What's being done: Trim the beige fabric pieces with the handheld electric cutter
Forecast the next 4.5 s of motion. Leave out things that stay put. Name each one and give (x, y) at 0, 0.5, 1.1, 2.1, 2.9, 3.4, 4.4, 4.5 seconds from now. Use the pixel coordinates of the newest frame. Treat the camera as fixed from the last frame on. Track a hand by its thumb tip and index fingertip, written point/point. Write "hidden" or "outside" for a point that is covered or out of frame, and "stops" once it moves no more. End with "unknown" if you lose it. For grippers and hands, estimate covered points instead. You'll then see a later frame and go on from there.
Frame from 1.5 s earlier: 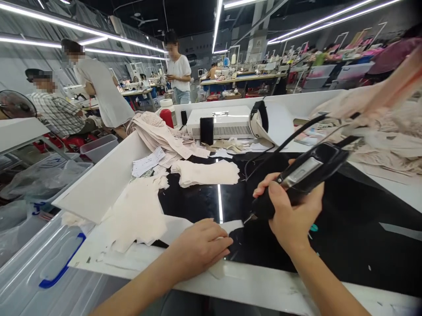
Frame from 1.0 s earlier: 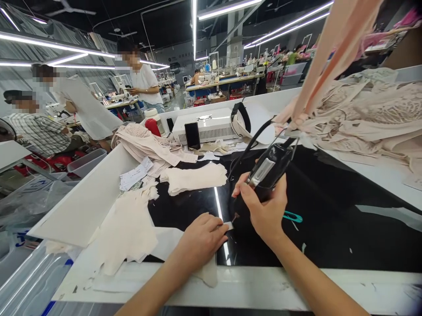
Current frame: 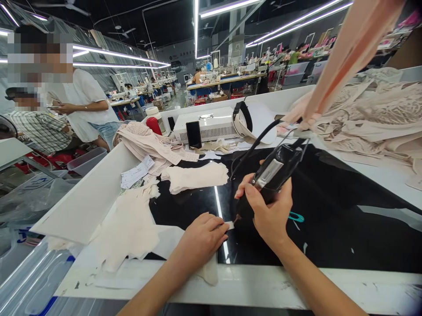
black handheld electric cutter: (274, 173) (271, 178) (273, 180) (267, 179) (260, 181) (269, 181) (276, 185) (274, 186)
left hand: (227, 233)/(229, 228) (223, 236)/(227, 232) (216, 240)/(223, 239) stops
right hand: (239, 182)/(255, 179) (238, 186)/(256, 182) (241, 188)/(262, 182) (238, 185)/(256, 181) (231, 190)/(247, 180) (239, 187)/(256, 179) (243, 193)/(262, 175) (242, 193)/(261, 175)

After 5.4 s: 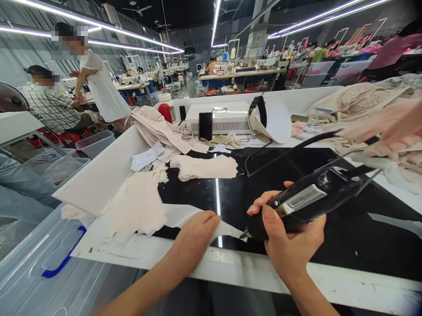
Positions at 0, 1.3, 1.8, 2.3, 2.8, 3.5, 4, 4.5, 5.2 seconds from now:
black handheld electric cutter: (305, 199) (306, 209) (299, 193) (287, 185) (275, 180) (263, 177) (267, 181) (271, 185) (288, 198)
beige fabric piece: (201, 219) (202, 220) (205, 221) (207, 222) (206, 221) (207, 221) (203, 214) (210, 219) (203, 225)
left hand: (209, 224)/(221, 221) (229, 264)/(230, 234) (236, 269)/(232, 234) (237, 270)/(233, 236) (238, 272)/(233, 237) (238, 270)/(234, 236) (228, 245)/(226, 228) (204, 231)/(204, 230) (215, 248)/(221, 255)
right hand: (256, 201)/(285, 187) (253, 208)/(285, 195) (257, 192)/(286, 180) (248, 187)/(273, 175) (240, 182)/(264, 170) (233, 178)/(255, 168) unknown

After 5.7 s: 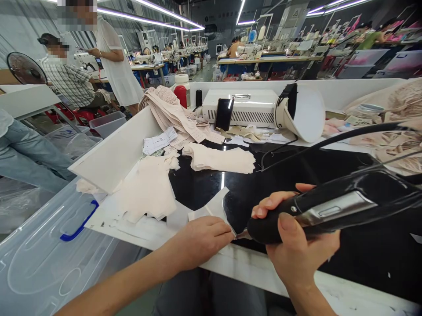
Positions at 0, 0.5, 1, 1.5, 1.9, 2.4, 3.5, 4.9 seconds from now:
black handheld electric cutter: (333, 206) (328, 208) (325, 210) (319, 193) (309, 190) (304, 184) (310, 196) (290, 184)
beige fabric piece: (210, 213) (210, 212) (211, 213) (213, 213) (213, 213) (214, 212) (214, 229) (213, 227)
left hand: (226, 238)/(232, 239) (225, 238)/(233, 236) (221, 236)/(231, 236) (220, 235)/(232, 236) (220, 234)/(233, 236) (220, 234)/(232, 235) (219, 231)/(222, 229) (217, 240)/(223, 230)
right hand: (274, 206)/(295, 189) (274, 206)/(297, 189) (273, 205)/(297, 190) (271, 189)/(295, 176) (264, 190)/(289, 176) (263, 183)/(286, 171) (260, 196)/(281, 184) (247, 183)/(268, 178)

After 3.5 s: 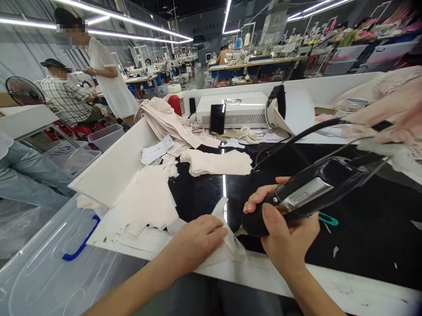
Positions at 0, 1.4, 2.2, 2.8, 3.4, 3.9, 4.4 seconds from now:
black handheld electric cutter: (305, 194) (285, 183) (284, 188) (286, 189) (286, 187) (276, 182) (271, 175)
beige fabric piece: (218, 235) (217, 232) (212, 246) (214, 249) stops
left hand: (223, 237)/(226, 234) (222, 246)/(227, 235) (214, 219)/(225, 221) (214, 235)/(220, 226) (215, 247)/(223, 230) (217, 247)/(224, 230) (218, 248)/(225, 229)
right hand: (258, 198)/(277, 184) (245, 186)/(264, 179) (243, 192)/(265, 183) (242, 193)/(265, 180) (243, 190)/(266, 179) (239, 186)/(256, 182) (237, 180)/(255, 172)

